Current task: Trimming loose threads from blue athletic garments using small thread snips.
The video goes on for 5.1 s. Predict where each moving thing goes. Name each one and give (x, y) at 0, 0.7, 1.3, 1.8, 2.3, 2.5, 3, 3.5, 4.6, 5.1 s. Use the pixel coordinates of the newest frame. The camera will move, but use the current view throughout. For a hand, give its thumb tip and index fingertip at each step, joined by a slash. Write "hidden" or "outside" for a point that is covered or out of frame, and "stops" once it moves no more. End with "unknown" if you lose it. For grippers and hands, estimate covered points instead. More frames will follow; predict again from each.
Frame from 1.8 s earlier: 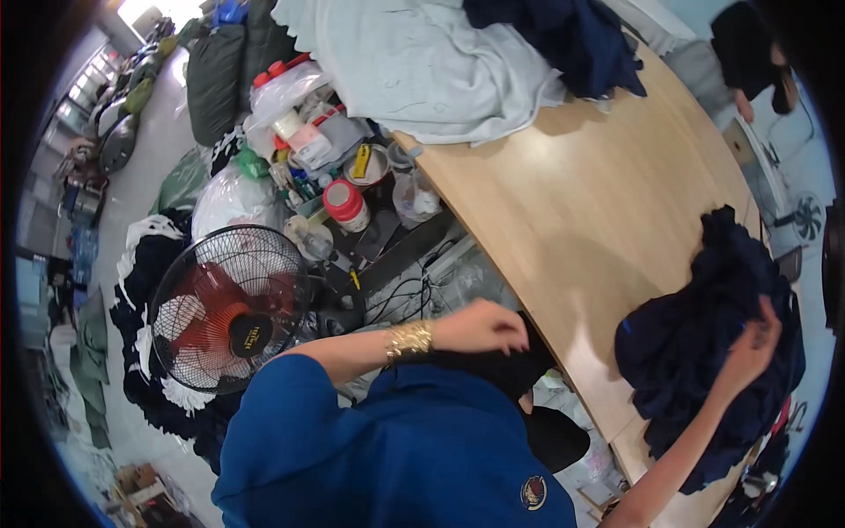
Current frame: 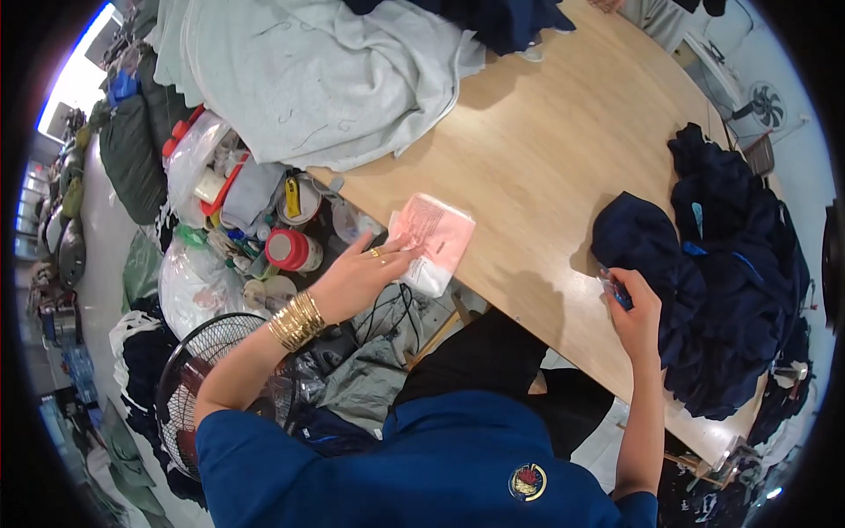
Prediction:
pink and white tissue pack: (430, 242) (464, 206) (523, 268) (545, 294) (561, 280) (546, 271) (242, 161) (276, 181) (468, 321) (468, 321)
blue-handled thread snips: (617, 289) (577, 278) (584, 268) (592, 255) (592, 255) (592, 255) (592, 255) (592, 255) hidden (704, 368)
white tissues: hidden hidden (610, 267) (570, 272) (629, 264) (584, 266) (710, 107) (699, 31) hidden hidden
navy shorts with blue stripe: (643, 251) (643, 251) (643, 251) (643, 251) (643, 251) (643, 251) (643, 251) (643, 251) (643, 251) (638, 270)
left hand: (370, 246)/(387, 220) (408, 199)/(413, 200) (461, 243)/(473, 251) (485, 257)/(495, 269) (493, 261)/(503, 269) (469, 245)/(482, 256) (212, 184)/(213, 187) (266, 198)/(264, 190) (641, 246)/(652, 235) (665, 240)/(649, 225)
right hand: (613, 293)/(615, 276) (577, 290)/(590, 267) (646, 270)/(647, 263) (597, 289)/(604, 272) (620, 287)/(625, 270) (587, 306)/(590, 288) (743, 92)/(735, 83) (678, 40)/(679, 36) (569, 303)/(572, 294) (693, 355)/(673, 336)

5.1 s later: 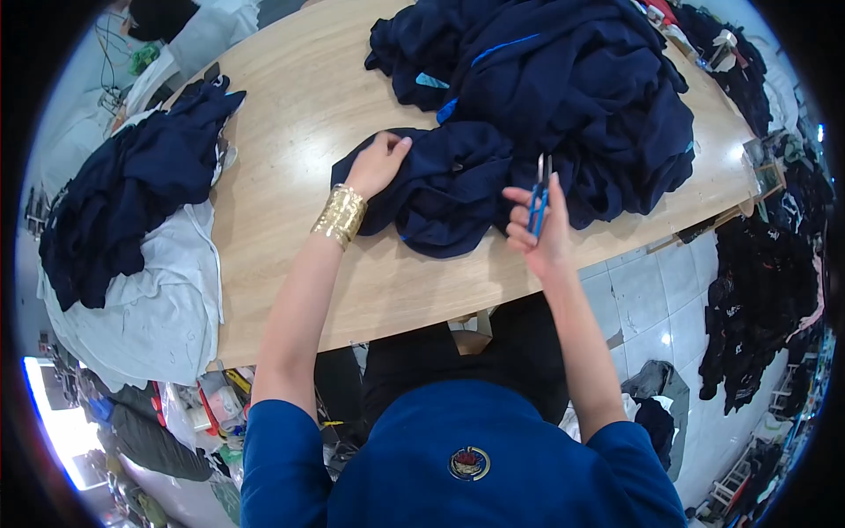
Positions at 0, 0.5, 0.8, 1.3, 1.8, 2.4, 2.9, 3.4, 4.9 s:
blue-handled thread snips: (540, 198) (551, 219) (522, 178) (548, 210) (540, 229) (558, 214) (569, 207) (627, 208) (628, 249)
navy shorts with blue stripe: (436, 185) (429, 230) (444, 250) (393, 193) (419, 236) (424, 254) (428, 260) (471, 215) (490, 226)
left hand: (412, 145)/(400, 149) (406, 186)/(400, 209) (414, 219)/(412, 214) (314, 265)/(308, 245) (373, 350)/(362, 328) (297, 286)/(307, 281) (308, 269)/(326, 259) (316, 248)/(316, 237) (330, 341)/(329, 351)
right hand: (556, 181)/(511, 196) (524, 218)/(518, 232) (499, 188)/(506, 186) (546, 221)/(533, 207) (547, 239)/(543, 225) (563, 234)/(559, 223) (570, 219)/(572, 212) (615, 204)/(611, 202) (620, 253)/(621, 264)

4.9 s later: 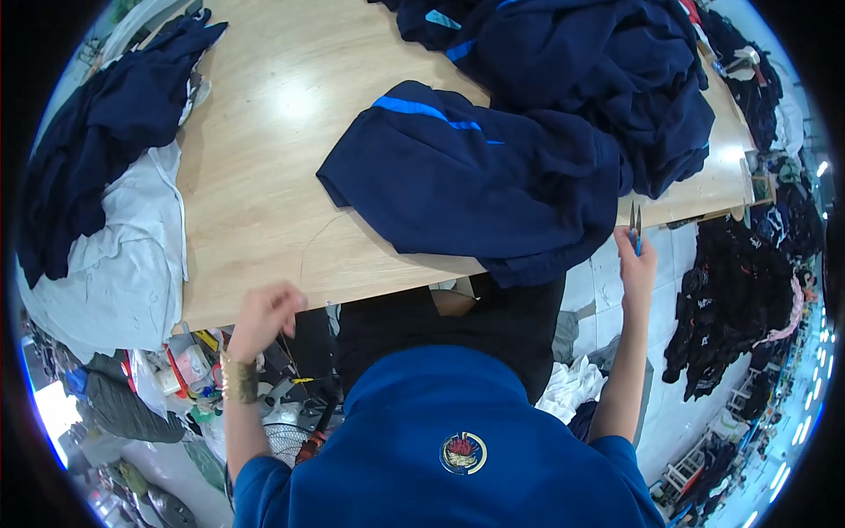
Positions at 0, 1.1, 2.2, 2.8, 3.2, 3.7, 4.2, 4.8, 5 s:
blue-handled thread snips: (635, 231) (579, 262) (423, 252) (427, 253) (445, 238) (551, 204) (477, 205) (497, 197) (555, 213)
navy shorts with blue stripe: (482, 182) (478, 184) (464, 178) (462, 179) (463, 176) (459, 186) (463, 178) (467, 187) (471, 180)
left hand: (301, 305)/(300, 317) (369, 184)/(361, 157) (372, 259)/(359, 255) (381, 269)/(369, 259) (394, 276)/(383, 269) (300, 321)/(298, 311) (379, 252)/(375, 243) (442, 271)/(478, 286) (431, 237)/(455, 230)
right hand: (619, 230)/(618, 241) (555, 251)/(556, 244) (415, 262)/(436, 240) (420, 262)/(441, 240) (437, 249)/(460, 221) (532, 208)/(529, 207) (444, 221)/(445, 215) (474, 213)/(480, 165) (512, 215)/(525, 188)

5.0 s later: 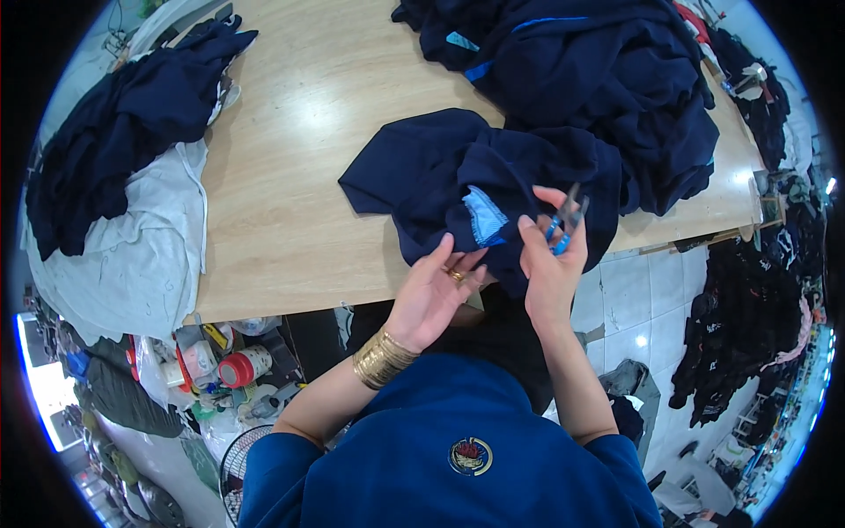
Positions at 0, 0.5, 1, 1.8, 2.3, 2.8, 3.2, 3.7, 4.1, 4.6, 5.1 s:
blue-handled thread snips: (565, 222) (607, 260) (589, 267) (530, 285) (528, 284) (606, 261) (544, 223) (622, 247) (615, 250) (601, 250) (576, 254)
navy shorts with blue stripe: (488, 191) (495, 196) (495, 200) (500, 199) (500, 200) (488, 205) (484, 200) (510, 206) (501, 208) (504, 205) (499, 201)
left hand: (449, 240)/(472, 237) (455, 246)/(474, 234) (471, 269)/(476, 246) (481, 280)/(481, 263) (481, 285)/(479, 264) (422, 305)/(421, 306) (462, 178)/(455, 156) (390, 154)/(399, 166) (457, 243)/(461, 221) (511, 261)/(501, 265) (512, 259)/(509, 269)
right hand: (524, 222)/(538, 198) (576, 246)/(584, 248) (560, 262)/(567, 254) (520, 294)/(545, 271) (518, 292)/(541, 270) (584, 255)/(582, 261) (532, 234)/(543, 231) (590, 255)/(590, 255) (586, 251)/(584, 260) (568, 262)/(562, 262) (555, 263)/(577, 239)

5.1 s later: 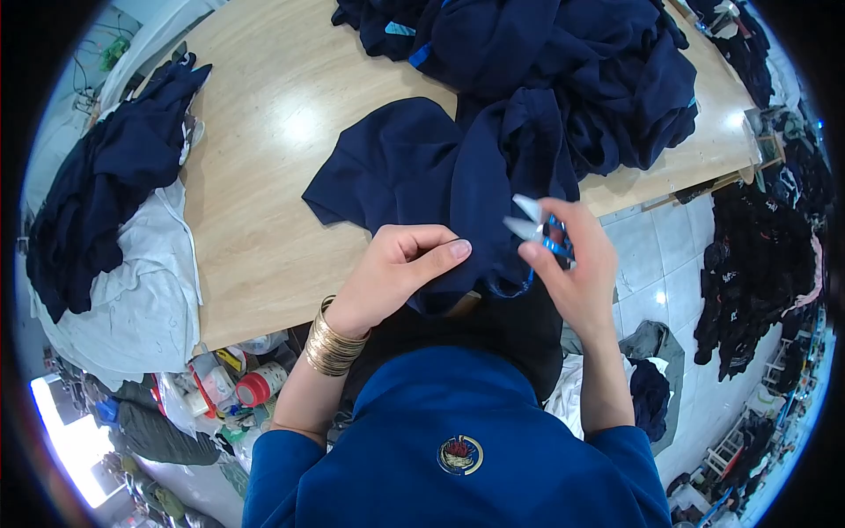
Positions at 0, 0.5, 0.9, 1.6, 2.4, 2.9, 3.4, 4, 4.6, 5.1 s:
blue-handled thread snips: (541, 230) (518, 275) (524, 270) (589, 229) (567, 242) (573, 271) (587, 256) (605, 254) (527, 310) (592, 268)
left hand: (465, 249)/(469, 258) (473, 251)/(476, 261) (468, 250)/(471, 260) (416, 245)/(425, 242) (465, 256)/(471, 263) (481, 265)/(481, 269) (478, 267)/(484, 265) (477, 268)/(475, 275) (481, 270)/(485, 265) (478, 271)/(485, 266)
right hand: (518, 245)/(541, 213) (506, 288)/(532, 261) (510, 283)/(535, 257) (546, 242)/(543, 245) (534, 247)/(554, 220) (517, 264)/(529, 252) (536, 254)/(540, 250) (557, 243)/(560, 241) (518, 287)/(515, 260) (546, 251)/(553, 247)

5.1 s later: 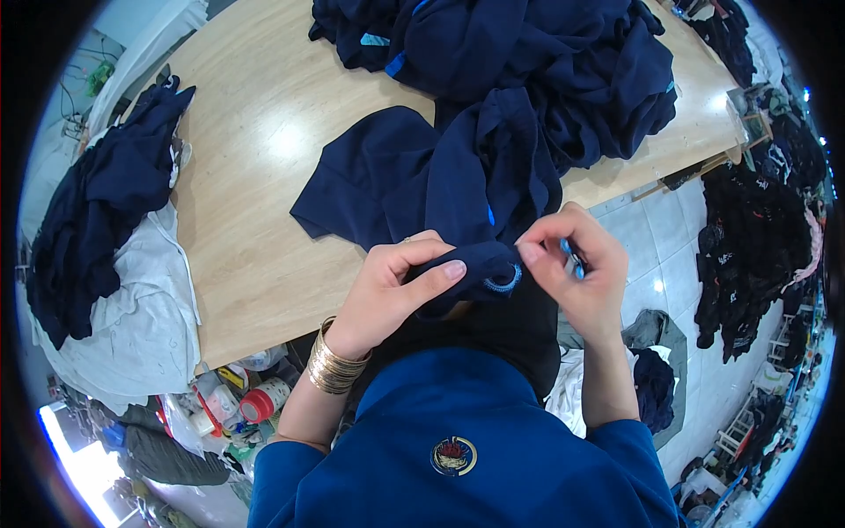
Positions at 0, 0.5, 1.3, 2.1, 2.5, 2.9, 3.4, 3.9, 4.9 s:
blue-handled thread snips: (573, 259) (642, 263) (557, 271) (590, 261) (459, 376) (465, 389) (461, 394) (462, 414) (526, 278)
left hand: (460, 271)/(467, 266) (461, 276)/(467, 263) (467, 276)/(472, 262) (464, 276)/(470, 263) (465, 271)/(468, 258) (464, 269)/(468, 261) (462, 259)/(467, 255) (464, 260)/(470, 243) (461, 310)/(462, 299)
right hand: (526, 246)/(532, 242) (573, 259)/(567, 251) (512, 269)/(512, 256) (539, 259)/(544, 249) (462, 355)/(449, 343) (469, 360)/(454, 349) (467, 365)/(453, 354) (452, 392)/(442, 374) (510, 289)/(541, 268)

